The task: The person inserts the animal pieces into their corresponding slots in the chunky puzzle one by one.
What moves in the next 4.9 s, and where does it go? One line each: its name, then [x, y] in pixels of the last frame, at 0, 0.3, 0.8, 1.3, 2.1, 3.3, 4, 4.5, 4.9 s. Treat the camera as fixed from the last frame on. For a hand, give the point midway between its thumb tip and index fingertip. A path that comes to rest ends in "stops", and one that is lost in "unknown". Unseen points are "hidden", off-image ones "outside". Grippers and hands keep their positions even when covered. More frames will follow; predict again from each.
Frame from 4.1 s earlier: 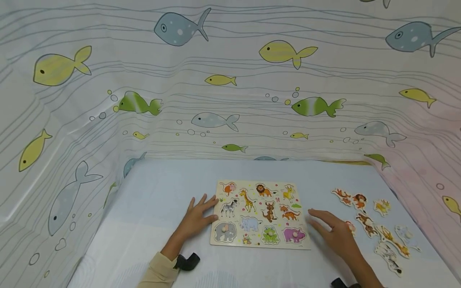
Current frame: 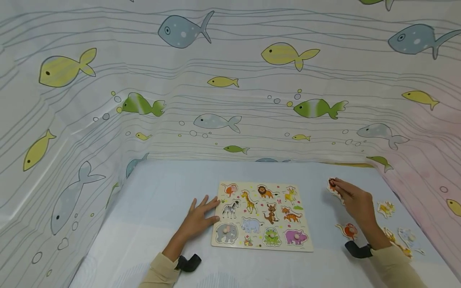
lion puzzle piece: [335, 187] [317, 185] [293, 185] [278, 184] [267, 185] [265, 190] stops
right hand: [334, 185] [316, 184] [291, 185] [275, 184] [263, 185] [262, 189] stops

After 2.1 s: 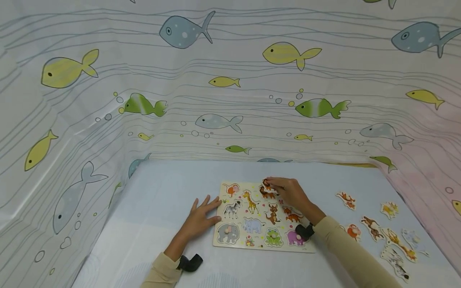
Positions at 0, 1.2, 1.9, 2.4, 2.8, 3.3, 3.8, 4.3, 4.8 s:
right hand: [265, 185] [264, 189] [263, 191] [261, 191] [261, 191] [269, 181] [305, 180] [348, 188] [385, 194]

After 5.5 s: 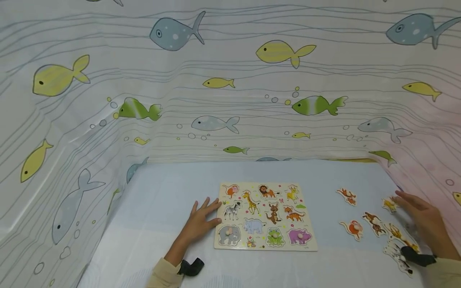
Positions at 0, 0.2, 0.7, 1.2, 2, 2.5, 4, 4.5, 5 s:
small yellow animal puzzle piece: [390, 205] [390, 205] [388, 204] [387, 204] [387, 204] [388, 203] [328, 193] [307, 190] [296, 190]
right hand: [398, 195] [396, 197] [393, 200] [392, 200] [392, 200] [394, 197] [325, 190] [303, 188] [292, 187]

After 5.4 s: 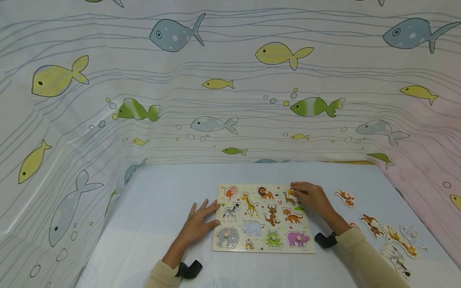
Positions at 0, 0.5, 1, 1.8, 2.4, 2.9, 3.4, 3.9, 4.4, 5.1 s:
right hand: [288, 190] [287, 193] [286, 194] [286, 196] [287, 191] [311, 197] [362, 205] [425, 222] [428, 233] [412, 235]

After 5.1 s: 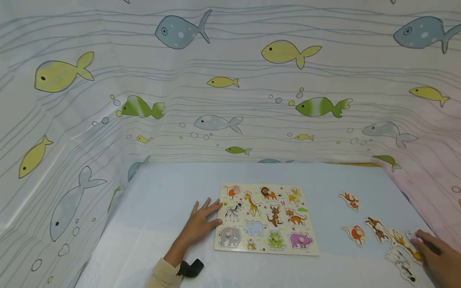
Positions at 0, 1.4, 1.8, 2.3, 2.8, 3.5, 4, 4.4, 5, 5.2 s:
pale blue animal puzzle piece: [414, 239] [414, 227] [391, 214] [349, 206] [315, 204] [283, 206] [266, 214] [259, 218] [253, 222] [253, 224]
right hand: [417, 239] [418, 223] [393, 211] [349, 208] [313, 206] [281, 209] [263, 216] [255, 220] [249, 224] [248, 226]

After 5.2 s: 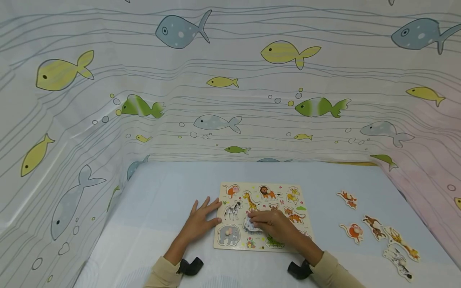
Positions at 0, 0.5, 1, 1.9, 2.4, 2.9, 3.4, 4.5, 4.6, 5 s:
right hand: [247, 225] [246, 227] [245, 228] [245, 228] [244, 229] [249, 223] [276, 218] [355, 225] [355, 225] [352, 227]

